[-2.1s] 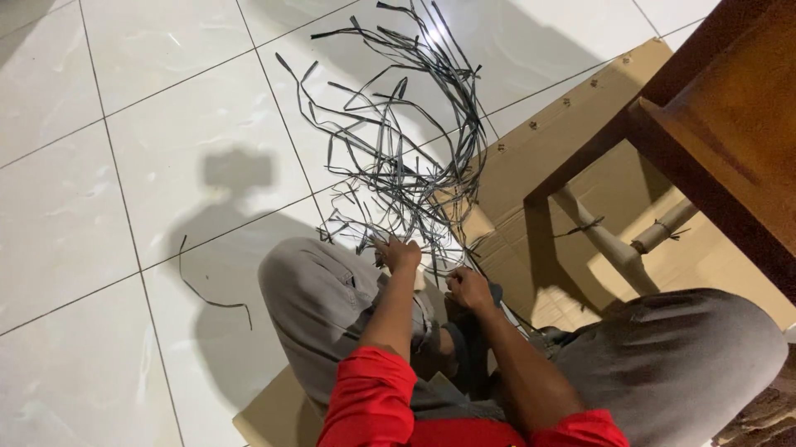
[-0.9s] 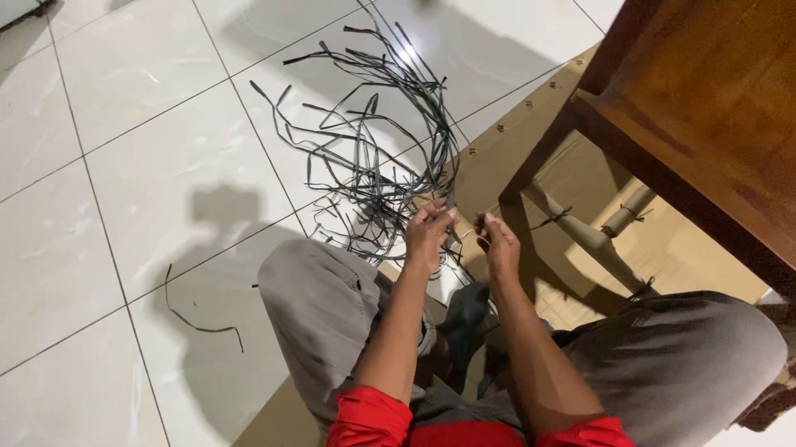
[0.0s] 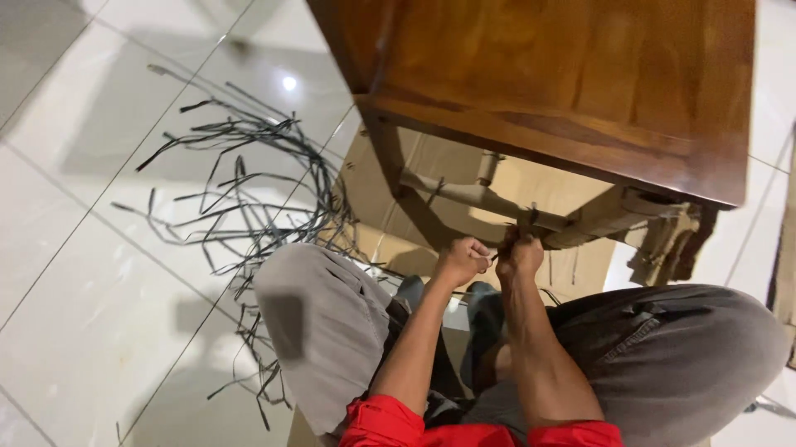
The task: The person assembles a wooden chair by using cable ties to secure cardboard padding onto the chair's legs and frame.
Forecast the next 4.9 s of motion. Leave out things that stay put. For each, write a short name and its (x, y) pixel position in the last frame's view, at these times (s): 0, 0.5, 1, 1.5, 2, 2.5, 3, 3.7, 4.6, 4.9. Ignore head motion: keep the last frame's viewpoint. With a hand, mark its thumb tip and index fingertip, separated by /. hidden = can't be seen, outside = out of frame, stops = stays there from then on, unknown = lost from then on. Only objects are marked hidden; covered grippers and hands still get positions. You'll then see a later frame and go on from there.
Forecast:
short black tie: (494, 256) (505, 239) (504, 231) (500, 229) (491, 218) (505, 206) (501, 195) (512, 194) (495, 216) (494, 218)
left hand: (486, 265)/(485, 257) (496, 227)/(494, 224) (508, 197)/(507, 194) (507, 198)/(499, 211) (510, 195)/(503, 195) (504, 202)/(500, 201) (502, 202)/(497, 202) (502, 202)/(499, 198) (508, 195)/(497, 199) (505, 194)/(492, 203)
right hand: (527, 230)/(522, 228) (528, 248)/(516, 247) (513, 232)/(514, 236) (504, 227)/(507, 229) (484, 241)/(479, 243) (513, 206)/(515, 209) (516, 192)/(514, 190) (551, 183)/(549, 183) (493, 219)/(497, 214) (493, 219)/(502, 218)

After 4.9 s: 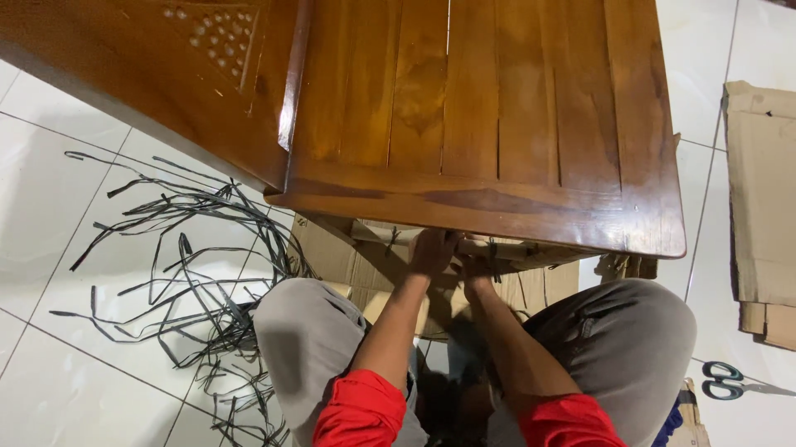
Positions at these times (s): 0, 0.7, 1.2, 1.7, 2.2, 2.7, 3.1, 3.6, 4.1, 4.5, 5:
left hand: (458, 233)/(449, 241) (457, 237)/(452, 237) (459, 241)/(457, 237) (458, 243)/(454, 233) (457, 249)/(460, 244) (459, 252)/(459, 250) (461, 251)/(460, 245) (461, 251)/(460, 244) (460, 244)/(459, 237) (461, 244)/(457, 235) (450, 233)/(447, 232)
right hand: (458, 247)/(468, 242) (436, 286)/(445, 270) (452, 282)/(461, 274) (454, 283)/(462, 272) (456, 261)/(456, 260) (464, 256)/(462, 256) (468, 251)/(480, 246) (465, 253)/(468, 255) (463, 254)/(462, 253) (459, 245)/(459, 248) (457, 261)/(457, 262)

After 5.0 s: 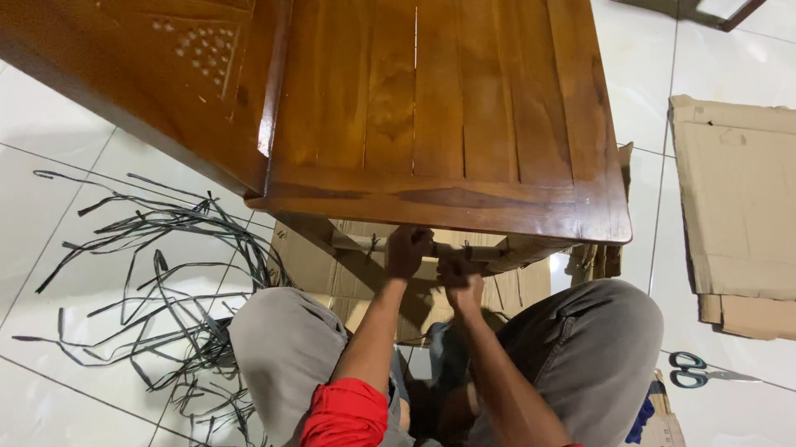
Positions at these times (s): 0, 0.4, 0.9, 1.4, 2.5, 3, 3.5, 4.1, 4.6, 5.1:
left hand: (433, 236)/(430, 235) (427, 230)/(424, 235) (435, 241)/(430, 238) (433, 247)/(434, 237) (432, 250)/(430, 248) (432, 249)/(429, 247) (431, 246)/(427, 243) (431, 250)/(428, 251) (431, 250)/(427, 251) (429, 245)/(426, 245)
right hand: (440, 263)/(440, 264) (434, 270)/(433, 274) (438, 250)/(438, 245) (433, 251)/(436, 255) (442, 246)/(448, 247) (434, 249)/(433, 248) (436, 249)/(437, 250) (437, 251)/(436, 250) (435, 251)/(437, 253) (442, 257)/(441, 260)

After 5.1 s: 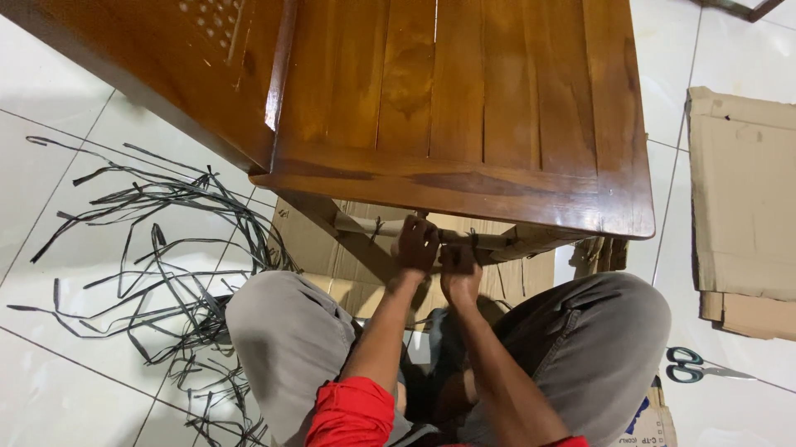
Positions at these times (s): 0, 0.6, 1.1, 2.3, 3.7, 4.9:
wooden chair: (428, 103) (428, 103) (437, 95) (468, 78) (456, 70) (481, 59)
short black tie: (439, 242) (438, 241) (501, 198) stops
large flat cardboard sheet: (414, 248) (414, 248) (414, 248) (453, 242) (467, 212) (486, 218)
left hand: (435, 234)/(432, 234) (425, 222)/(424, 222) (399, 211)/(380, 208) (328, 143)/(317, 130) (394, 204)/(365, 182) (501, 255)/(499, 239)
right hand: (450, 248)/(448, 251) (455, 278)/(466, 264) (566, 263)/(599, 249) (604, 194)/(673, 147) (662, 168)/(688, 82) (608, 254)/(608, 244)

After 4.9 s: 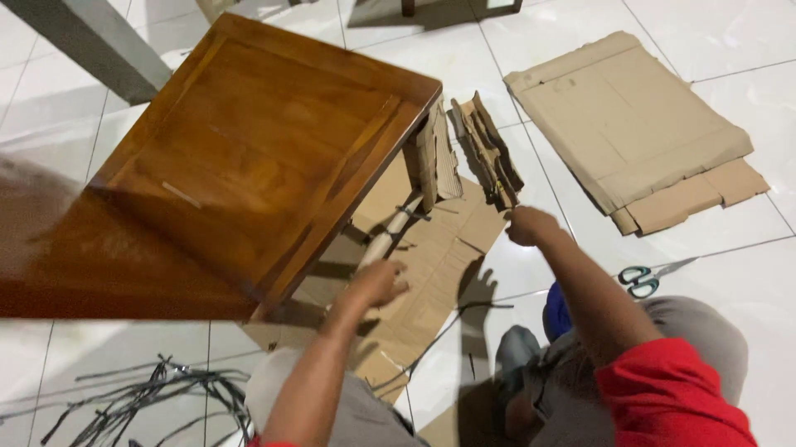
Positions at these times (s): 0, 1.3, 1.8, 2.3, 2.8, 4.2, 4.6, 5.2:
corrugated cardboard strip: (445, 155) (460, 157) (440, 212) (399, 263) (336, 361) (280, 331) (284, 327) (301, 307)
left hand: (404, 288)/(403, 274) (414, 280)/(415, 266) (416, 292)/(412, 279) (388, 310)/(391, 294) (296, 351)/(307, 336) (335, 307)/(347, 308) (315, 288)/(307, 272) (365, 275)/(338, 254)
right hand: (508, 230)/(507, 220) (476, 228)/(480, 229) (455, 281)/(462, 286) (401, 295)/(392, 296) (337, 344)/(330, 343) (297, 329)/(298, 308) (295, 319)/(303, 301) (336, 282)/(339, 252)

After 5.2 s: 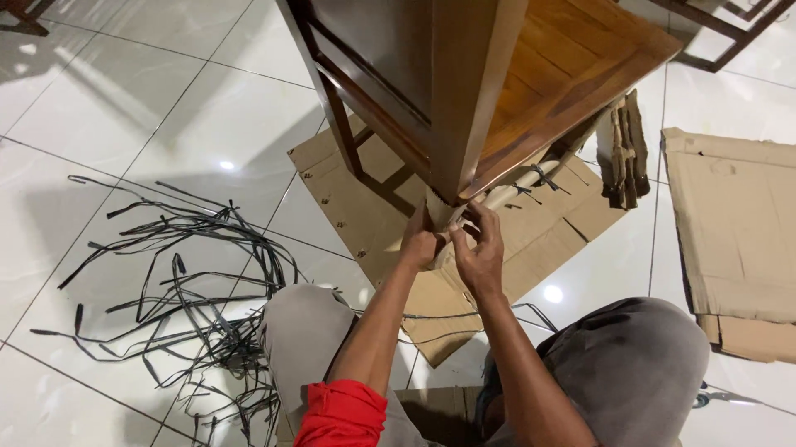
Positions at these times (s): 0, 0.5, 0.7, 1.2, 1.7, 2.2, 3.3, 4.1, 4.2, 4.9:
corrugated cardboard strip: (439, 223) (440, 226) (435, 226) (428, 238) (399, 278) (404, 298) (449, 212) (443, 218) stops
long black tie: (466, 314) (466, 314) (466, 314) (466, 314) (466, 314) (466, 314) (489, 299) (433, 267) (421, 252) (428, 258)
left hand: (459, 236)/(445, 204) (444, 222)/(441, 211) (446, 224)/(436, 210) (449, 219)/(420, 223) (397, 272)/(394, 264) (383, 277)/(380, 269) (465, 212)/(432, 183) (413, 249)/(397, 241) (397, 261)/(386, 260) (404, 257)/(389, 244)
right hand: (452, 224)/(468, 201) (443, 225)/(463, 199) (443, 226)/(458, 203) (546, 238)/(552, 232) (583, 247)/(599, 238) (592, 244)/(608, 234) (502, 309)/(497, 300) (449, 286)/(447, 277) (441, 285)/(439, 272) (432, 322)/(435, 318)

